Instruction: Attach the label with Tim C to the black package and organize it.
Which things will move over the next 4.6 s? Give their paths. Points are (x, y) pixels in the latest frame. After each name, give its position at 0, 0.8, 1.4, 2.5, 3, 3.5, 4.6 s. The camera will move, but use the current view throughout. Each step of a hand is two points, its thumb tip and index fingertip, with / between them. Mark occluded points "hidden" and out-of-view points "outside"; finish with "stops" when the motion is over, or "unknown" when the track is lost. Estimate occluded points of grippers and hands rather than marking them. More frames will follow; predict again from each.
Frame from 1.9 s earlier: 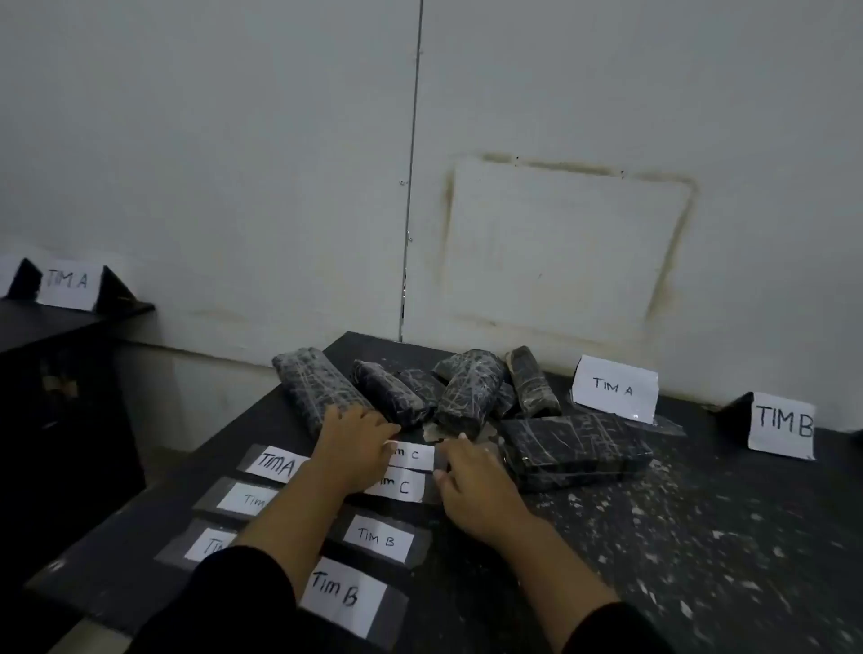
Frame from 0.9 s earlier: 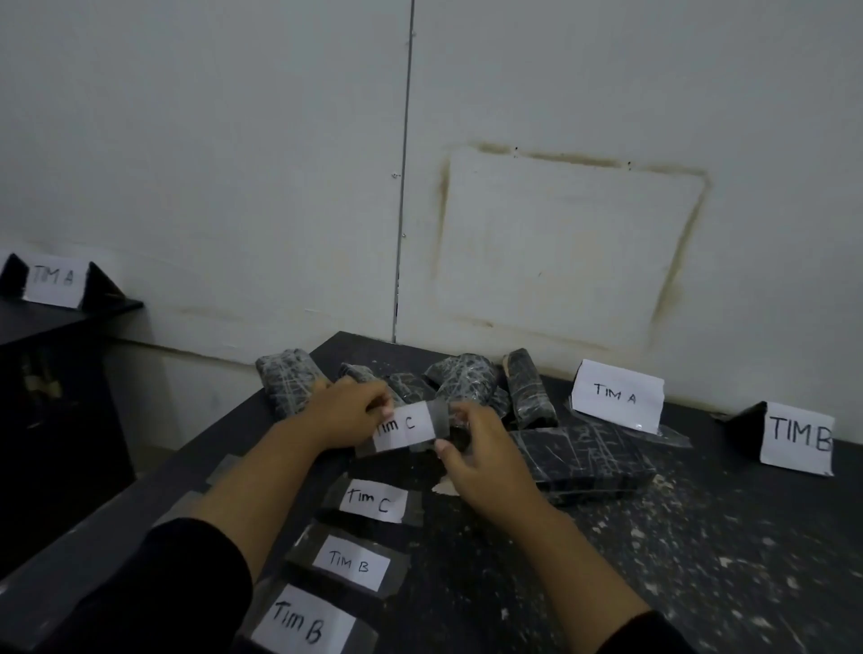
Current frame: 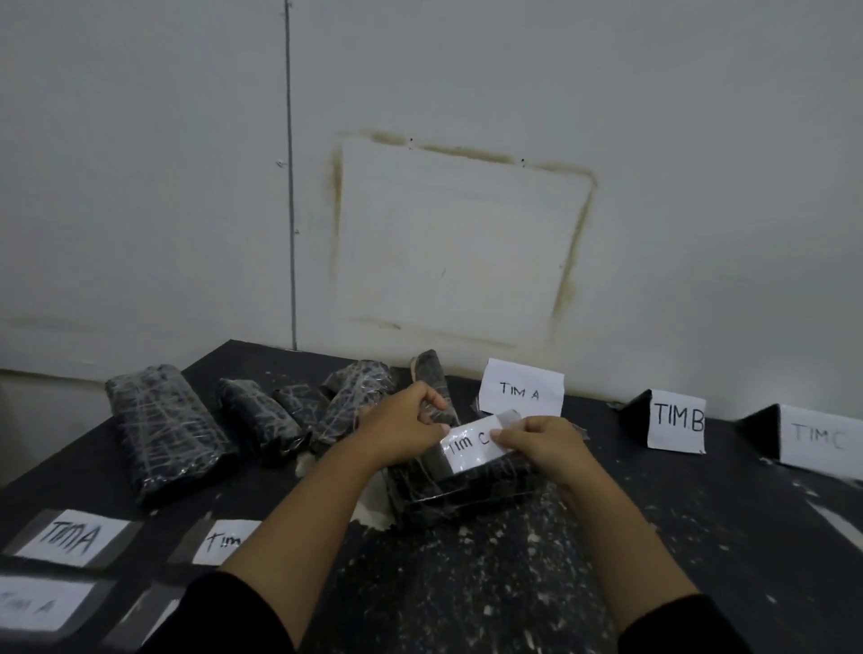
small white Tim C label: (475, 444) (469, 454) (470, 455) (484, 479) stops
narrow black rectangular package: (461, 481) (461, 481) (461, 481) (484, 488) stops
left hand: (452, 424)/(445, 413) (449, 433)/(438, 414) (448, 437)/(434, 418) (440, 447)/(405, 423) (459, 452)/(418, 441) (444, 445)/(424, 437) (439, 450)/(419, 440)
right hand: (489, 433)/(501, 443) (483, 443)/(498, 450) (491, 446)/(530, 422) (540, 452)/(550, 475) (481, 454)/(559, 445) (531, 444)/(551, 458) (524, 450)/(548, 470)

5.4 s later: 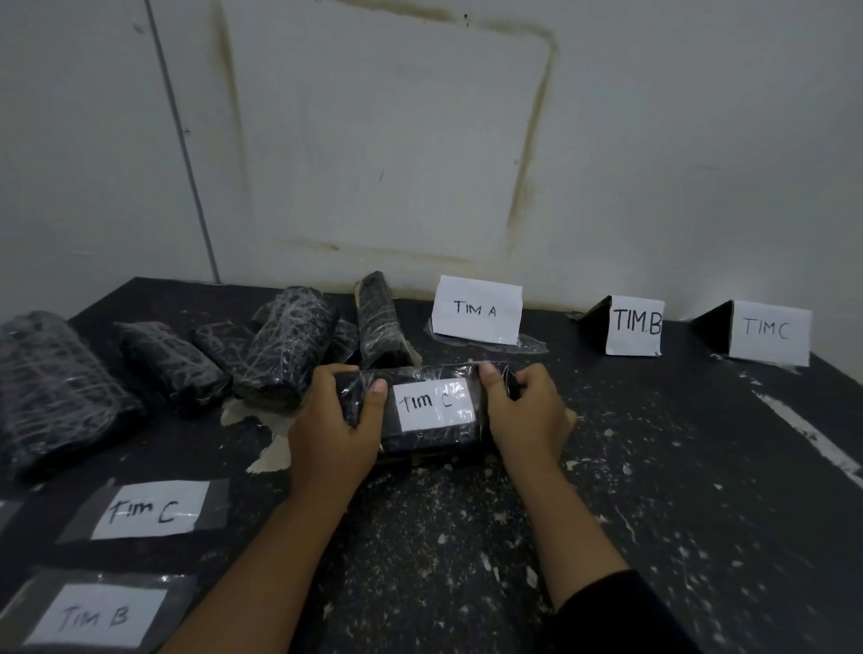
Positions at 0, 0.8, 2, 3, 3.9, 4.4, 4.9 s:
small white Tim C label: (434, 403) (435, 402) (435, 402) (439, 403) (440, 401) (443, 401) (457, 409)
narrow black rectangular package: (427, 411) (430, 411) (430, 412) (432, 411) (433, 411) (437, 414) (456, 428)
left hand: (378, 383)/(356, 374) (379, 378)/(358, 375) (362, 408)/(358, 360) (386, 377)/(360, 368) (379, 376)/(360, 369) (361, 375)/(364, 357) (372, 391)/(347, 363)
right hand: (485, 357)/(508, 384) (483, 401)/(500, 385) (493, 393)/(499, 387) (478, 371)/(513, 393) (485, 368)/(511, 390) (522, 389)/(525, 411) (542, 402)/(535, 420)

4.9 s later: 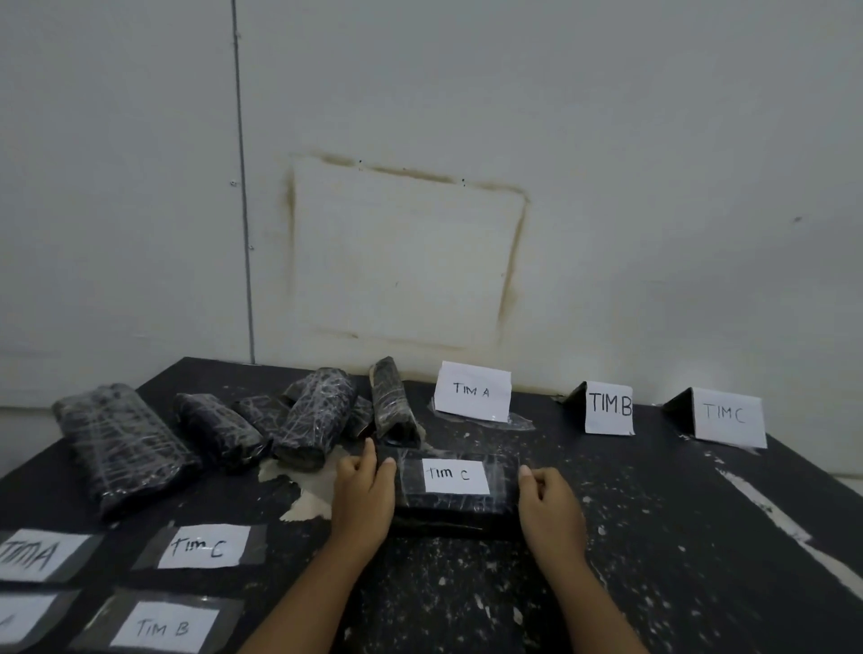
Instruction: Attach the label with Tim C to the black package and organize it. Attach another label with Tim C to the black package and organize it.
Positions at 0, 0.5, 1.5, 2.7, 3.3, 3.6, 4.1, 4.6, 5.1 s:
small white Tim C label: (456, 476) (485, 468) stops
narrow black rectangular package: (454, 490) (483, 484) stops
larger white Tim C label: (205, 546) (205, 546) (205, 546) (196, 540) (264, 500) (276, 485) (277, 475) (315, 414) (449, 482)
wide black wrapped package: (124, 448) (124, 448) (124, 448) (124, 448) (124, 448) (124, 448) (96, 435) (175, 371) (404, 485)
left hand: (386, 454)/(365, 431) (412, 442)/(404, 428) (318, 458)/(329, 439) (191, 512)/(188, 517) (210, 464)/(224, 448) (208, 466)/(141, 437) (121, 429)/(100, 415) outside/(59, 366) (298, 438)/(331, 460)
right hand: (525, 466)/(520, 482) (549, 478)/(558, 464) (439, 473)/(432, 471) (229, 520)/(253, 492) (281, 503)/(285, 513) (300, 489)/(296, 499) (298, 487)/(294, 493) (341, 426)/(341, 433) (475, 486)/(482, 493)

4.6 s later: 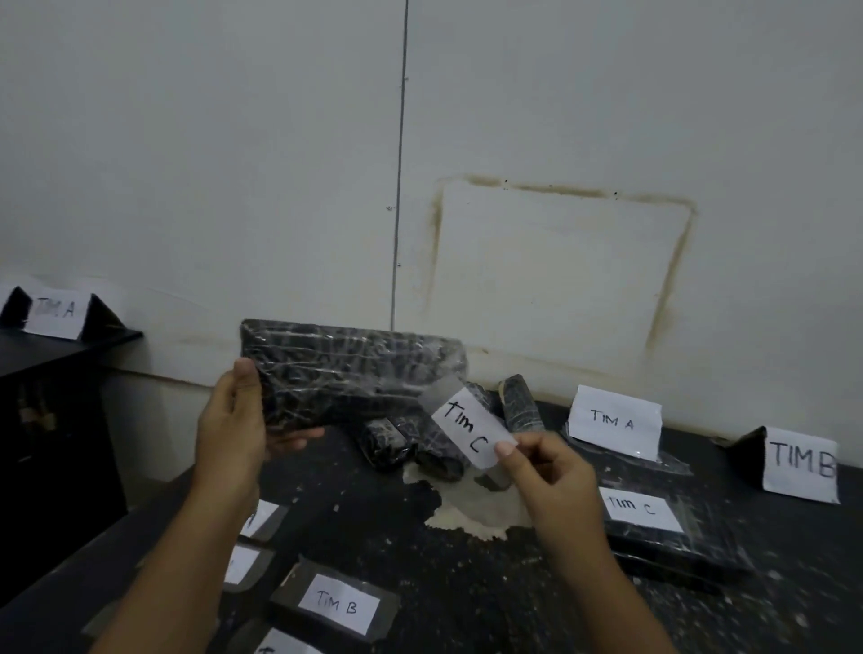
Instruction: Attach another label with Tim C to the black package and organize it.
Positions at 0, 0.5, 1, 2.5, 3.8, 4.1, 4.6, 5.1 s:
larger white Tim C label: (472, 429) (616, 525) (640, 604) (624, 617) (632, 625) (628, 620) stops
wide black wrapped package: (351, 375) (555, 517) (610, 599) (599, 607) (609, 615) (610, 613) stops
left hand: (244, 357)/(277, 363) (455, 450)/(479, 475) (565, 559)/(524, 490) (578, 565)/(523, 523) (603, 586)/(527, 520) (585, 571)/(521, 519) (580, 570)/(521, 520) (573, 566)/(520, 521)
right hand: (497, 445)/(499, 452) (647, 534)/(656, 544) (668, 607)/(684, 624) (650, 577)/(687, 542) (647, 604)/(699, 553) (665, 601)/(730, 574) (666, 591)/(716, 579) (688, 653)/(711, 567)

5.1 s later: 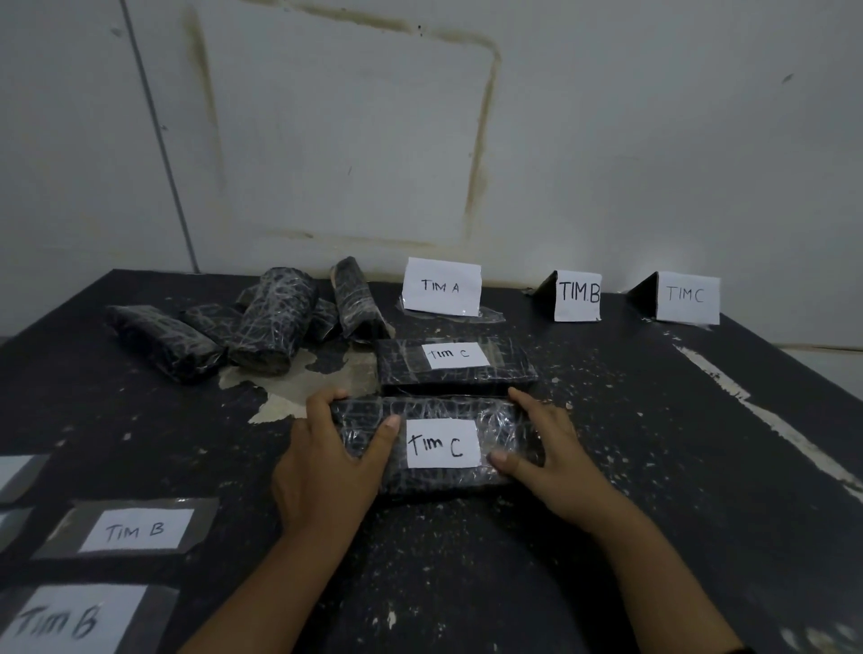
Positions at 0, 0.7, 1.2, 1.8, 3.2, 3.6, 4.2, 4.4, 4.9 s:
larger white Tim C label: (442, 444) (443, 443) (447, 444) (449, 449) (452, 450) (453, 452) (484, 437) (490, 433) (499, 419)
wide black wrapped package: (434, 444) (440, 443) (439, 445) (437, 448) (440, 454) (439, 455) (467, 442) (472, 440) (482, 429)
left hand: (393, 416)/(343, 392) (386, 411)/(351, 392) (415, 458)/(358, 393) (433, 445)/(358, 392) (392, 408)/(355, 389) (357, 411)/(350, 386) (434, 466)/(365, 378) (431, 475)/(370, 377) (435, 474)/(411, 391)
right hand: (488, 452)/(507, 384) (503, 455)/(513, 388) (506, 447)/(518, 386) (464, 443)/(521, 396) (493, 410)/(516, 406) (514, 409)/(520, 409) (564, 397)/(568, 380) (569, 396)/(573, 383) (578, 394)/(579, 387)

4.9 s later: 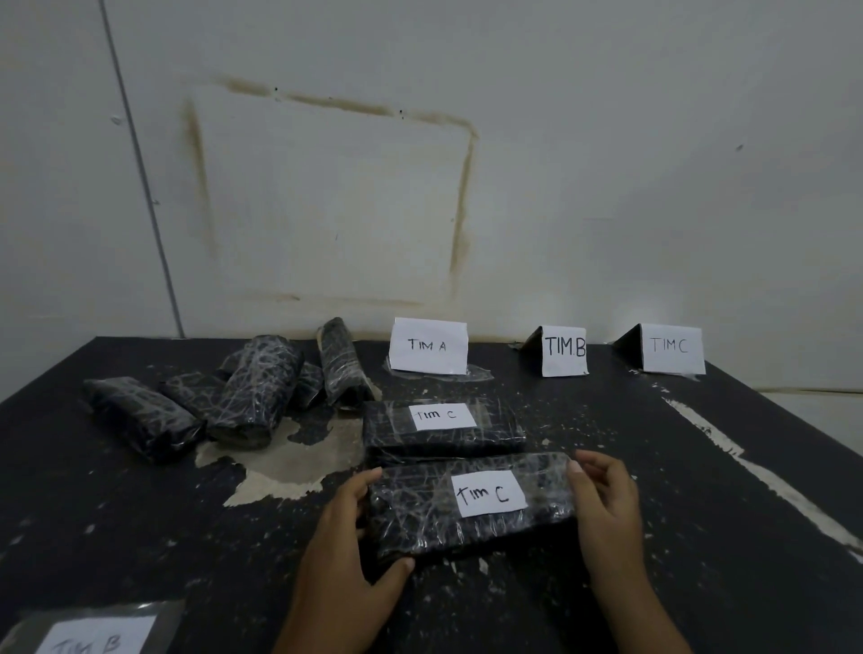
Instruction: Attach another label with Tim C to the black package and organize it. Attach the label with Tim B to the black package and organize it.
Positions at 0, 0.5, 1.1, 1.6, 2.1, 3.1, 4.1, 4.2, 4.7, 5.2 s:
wide black wrapped package: (472, 503) (480, 491) (495, 489) stops
white Tim B label: (92, 641) (92, 641) (92, 641) (92, 641) (92, 641) (77, 645) (315, 408) (302, 415) (271, 458) (278, 456)
small rounded black wrapped package: (254, 390) (254, 390) (254, 390) (254, 390) (254, 390) (254, 390) (239, 381) (248, 376) (256, 449) (264, 454)
left hand: (421, 561)/(393, 472) (415, 537)/(403, 457) (307, 507)/(307, 452) (49, 604)/(82, 553) (78, 610)/(100, 587) (10, 623)/(53, 615) (231, 397)/(218, 373) (188, 383)/(211, 369) (192, 401)/(238, 419) (248, 457)/(229, 425)
right hand: (568, 463)/(569, 454) (574, 458)/(566, 453) (390, 499)/(383, 493) (128, 601)/(134, 568) (135, 615)/(150, 584) (116, 626)/(139, 622) (348, 409)/(350, 418) (336, 410)/(340, 418) (305, 431)/(311, 443) (308, 431)/(312, 433)

